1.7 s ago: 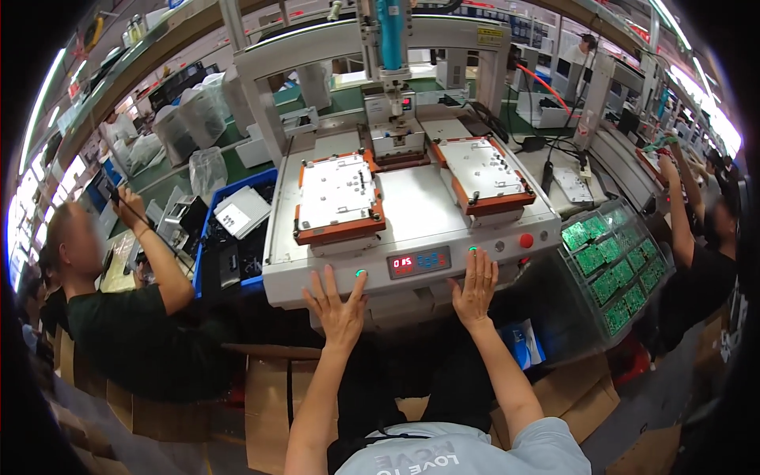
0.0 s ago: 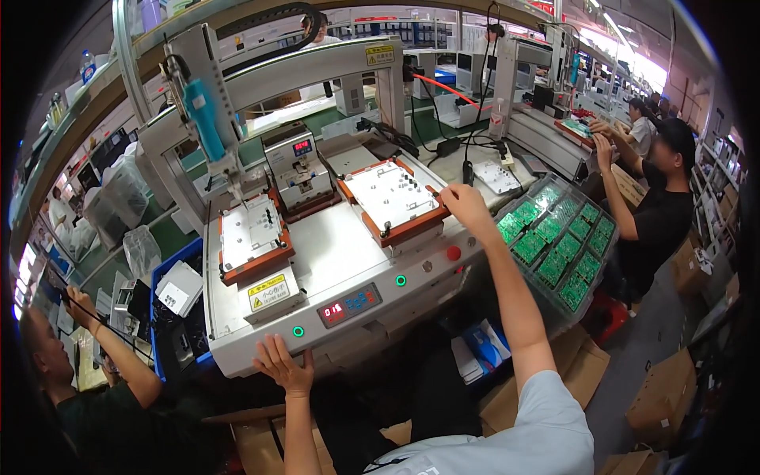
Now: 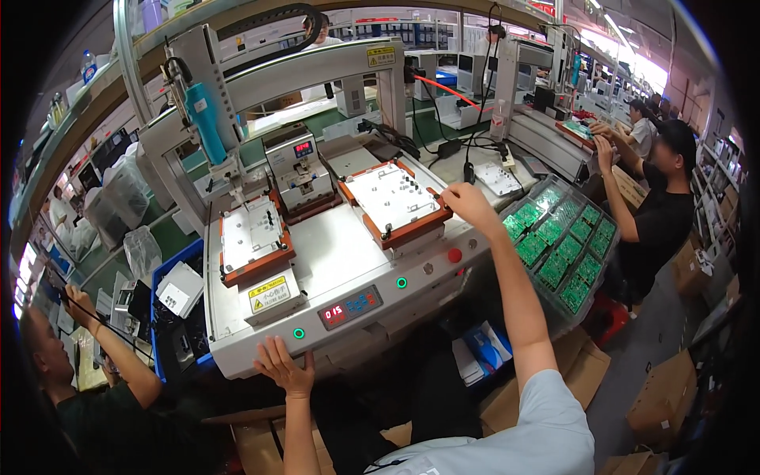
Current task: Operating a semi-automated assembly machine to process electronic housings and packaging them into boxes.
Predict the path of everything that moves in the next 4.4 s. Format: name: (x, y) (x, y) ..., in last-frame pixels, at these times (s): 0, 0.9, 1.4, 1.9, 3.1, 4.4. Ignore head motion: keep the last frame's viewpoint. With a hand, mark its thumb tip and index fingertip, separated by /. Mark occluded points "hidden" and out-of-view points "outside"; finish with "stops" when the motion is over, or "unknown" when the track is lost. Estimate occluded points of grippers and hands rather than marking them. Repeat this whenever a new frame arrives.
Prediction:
white ribbed housing: (391, 197) (388, 195) (388, 183) (500, 167) (492, 176) (492, 176)
left hand: (306, 347)/(276, 339) (305, 347)/(273, 339) (301, 350)/(269, 340) (297, 355)/(263, 347) (295, 392)/(289, 375) outside
right hand: (440, 188)/(444, 195) (406, 194)/(426, 196) (405, 173)/(408, 174) (523, 164)/(516, 170) (393, 432)/(398, 428) (390, 426)/(394, 424)

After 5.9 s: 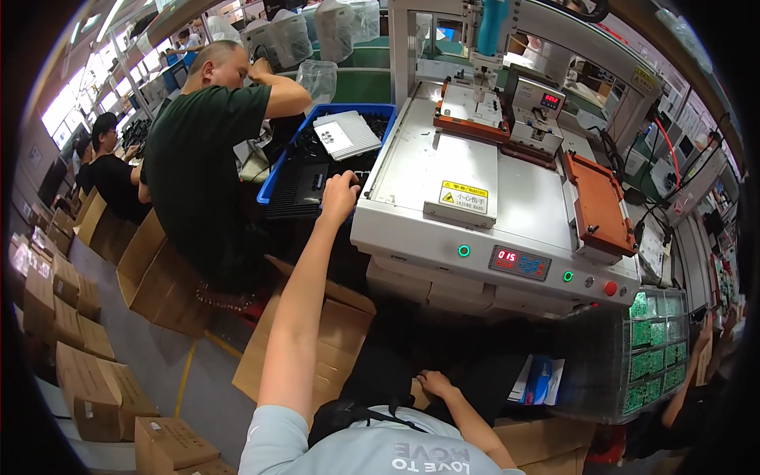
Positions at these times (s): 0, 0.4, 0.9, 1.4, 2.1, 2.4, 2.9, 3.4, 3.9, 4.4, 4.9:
white ribbed housing: (346, 134) (346, 134) (346, 134) (346, 134) (346, 134) (346, 134) (343, 129) (330, 128) (436, 386) (445, 386) (451, 385)
small black plastic insert: hidden (355, 176) (346, 174) hidden hidden hidden hidden hidden (473, 353) (452, 364) (465, 372)
left hand: (358, 189)/(353, 182) (358, 179)/(350, 175) (349, 180)/(345, 174) (353, 244)/(353, 234) (304, 189)/(320, 186) (335, 146)/(344, 155) (334, 134)/(336, 135) (290, 155)/(300, 144) (401, 355)/(406, 357) (421, 359)/(423, 359) (402, 339)/(432, 348)
right hand: (416, 377)/(419, 376) (416, 377)/(419, 376) (415, 377)/(418, 376) (426, 348)/(422, 344) (506, 361)/(503, 356) (497, 362)/(497, 358) (498, 361)/(498, 357) (497, 358)/(499, 354) (475, 363)/(479, 349) (453, 375)/(457, 367) (465, 374)/(462, 368)

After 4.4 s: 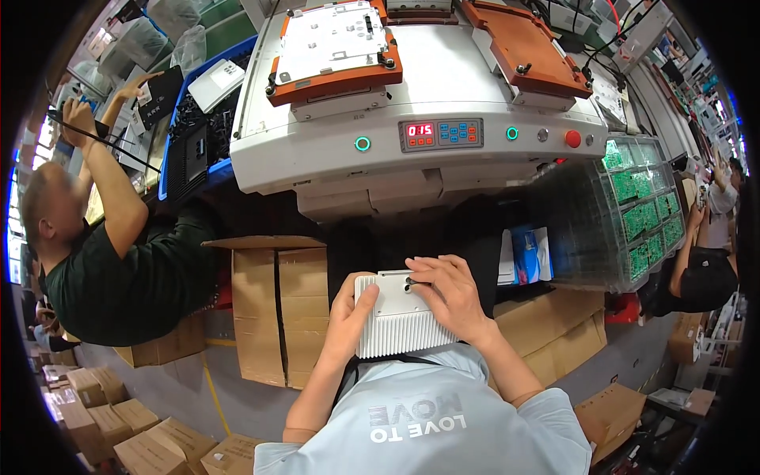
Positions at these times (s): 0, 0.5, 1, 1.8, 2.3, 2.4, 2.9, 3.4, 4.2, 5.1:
white ribbed housing: (404, 313) (412, 307) (397, 279) (397, 279) (402, 281) (410, 283) (419, 285) (416, 280) (426, 288) (418, 291)
small black plastic insert: (411, 278) (432, 279) (428, 263) (431, 270) (416, 274) (422, 276) (435, 283) (445, 279) hidden hidden
white cover plate: hidden hidden hidden hidden (497, 250) (497, 247) (498, 244) (522, 258) (445, 289) hidden
left hand: (373, 285)/(379, 282) (343, 270)/(385, 266) (375, 283)/(372, 262) (367, 284)/(365, 263) (364, 281)/(364, 266) (371, 282)/(372, 266) (385, 284)/(383, 265) (394, 281)/(393, 261) (409, 284)/(405, 264) (380, 282)/(403, 263)
right hand: (418, 289)/(418, 279) (433, 282)/(429, 275) (430, 268)/(426, 256) (436, 294)/(428, 251) (499, 260)/(506, 256) (495, 264)/(506, 258) (490, 265)/(499, 259) (549, 254)/(548, 252) (431, 280)/(450, 235) (438, 325)/(436, 323)

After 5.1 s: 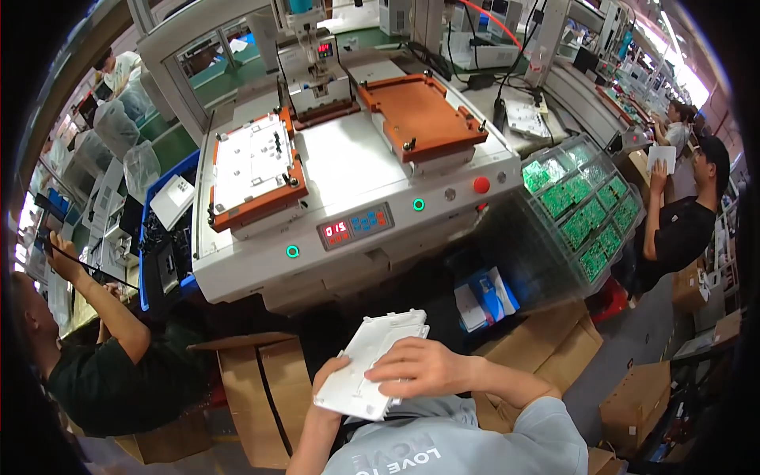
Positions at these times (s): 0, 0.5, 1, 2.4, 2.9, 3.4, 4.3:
white ribbed housing: (372, 362) (359, 353) (351, 328) (405, 93) stops
left hand: (342, 360)/(361, 339) (345, 374)/(355, 348) (350, 352)/(345, 323) (215, 230)/(211, 211) (216, 232)/(210, 216) (214, 233)/(208, 218) (215, 227)/(209, 212)
right hand: (395, 387)/(388, 385) (395, 376)/(398, 375) (402, 333)/(392, 312) (444, 79)/(448, 80) (430, 76)/(420, 79) (459, 84)/(454, 92) (468, 128)/(468, 117)

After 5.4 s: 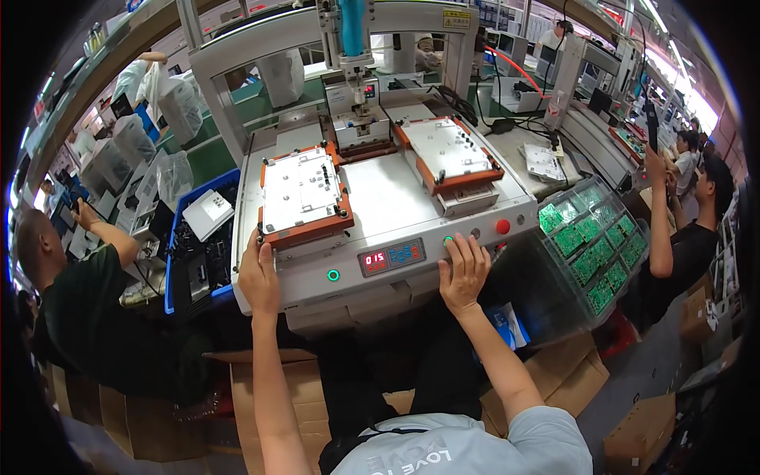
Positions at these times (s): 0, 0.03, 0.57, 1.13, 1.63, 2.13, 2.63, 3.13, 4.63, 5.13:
small black plastic insert: hidden hidden hidden hidden hidden hidden hidden hidden (227, 240) (364, 312)
left hand: (262, 245)/(255, 230) (263, 245)/(255, 230) (260, 245)/(257, 232) (258, 247)/(261, 245) (259, 247)/(262, 248) (259, 247)/(263, 248) (266, 245)/(269, 247) (205, 236)/(210, 231) (225, 248)/(233, 240) (290, 291)/(296, 277)
right hand: (442, 260)/(451, 241) (442, 261)/(451, 241) (440, 266)/(453, 249) (441, 266)/(451, 250) (442, 266)/(452, 250) (443, 266)/(452, 250) (448, 263)/(457, 247) (448, 264)/(458, 248) (425, 277)/(418, 270) (367, 320)/(359, 312)

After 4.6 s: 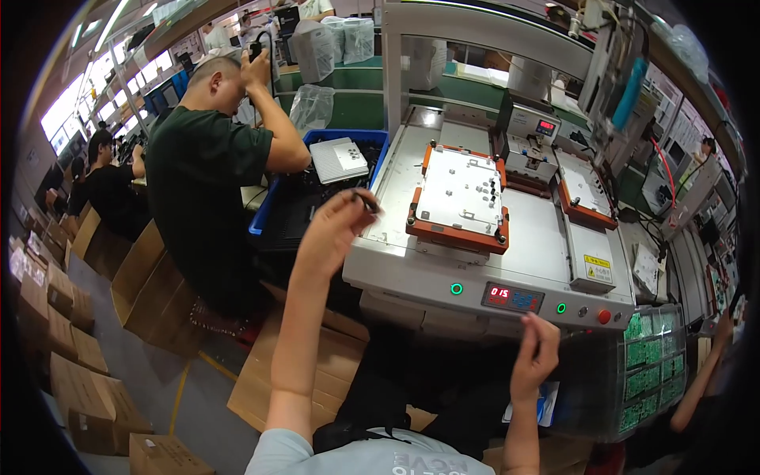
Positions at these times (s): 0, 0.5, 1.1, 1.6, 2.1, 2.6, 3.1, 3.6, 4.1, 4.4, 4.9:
white ribbed housing: (338, 159) (338, 159) (337, 159) (339, 154) (330, 135) (408, 318) (427, 326) (409, 331) (386, 342) (391, 345) (412, 342)
small black plastic insert: (368, 201) (473, 338) (455, 377) (444, 397) (455, 374) (474, 328) (486, 334) (449, 336) (419, 337) (424, 343) (446, 343)
left hand: (363, 208)/(373, 203) (416, 285)/(425, 273) (332, 163)/(332, 166) (331, 156)/(331, 159) (324, 180)/(325, 164) (410, 387)/(409, 355) (416, 386)/(415, 356) (396, 389)/(398, 355) (367, 394)/(373, 360) (370, 396)/(376, 362) (388, 394)/(395, 361)
right hand: (531, 330)/(529, 321) (471, 346)/(470, 336) (460, 384)/(456, 375) (443, 402)/(440, 396) (452, 383)/(454, 372) (467, 343)/(481, 331) (479, 347)/(492, 341) (457, 329)/(456, 313) (494, 147)/(503, 162) (494, 150)/(499, 162) (494, 224)/(499, 216)

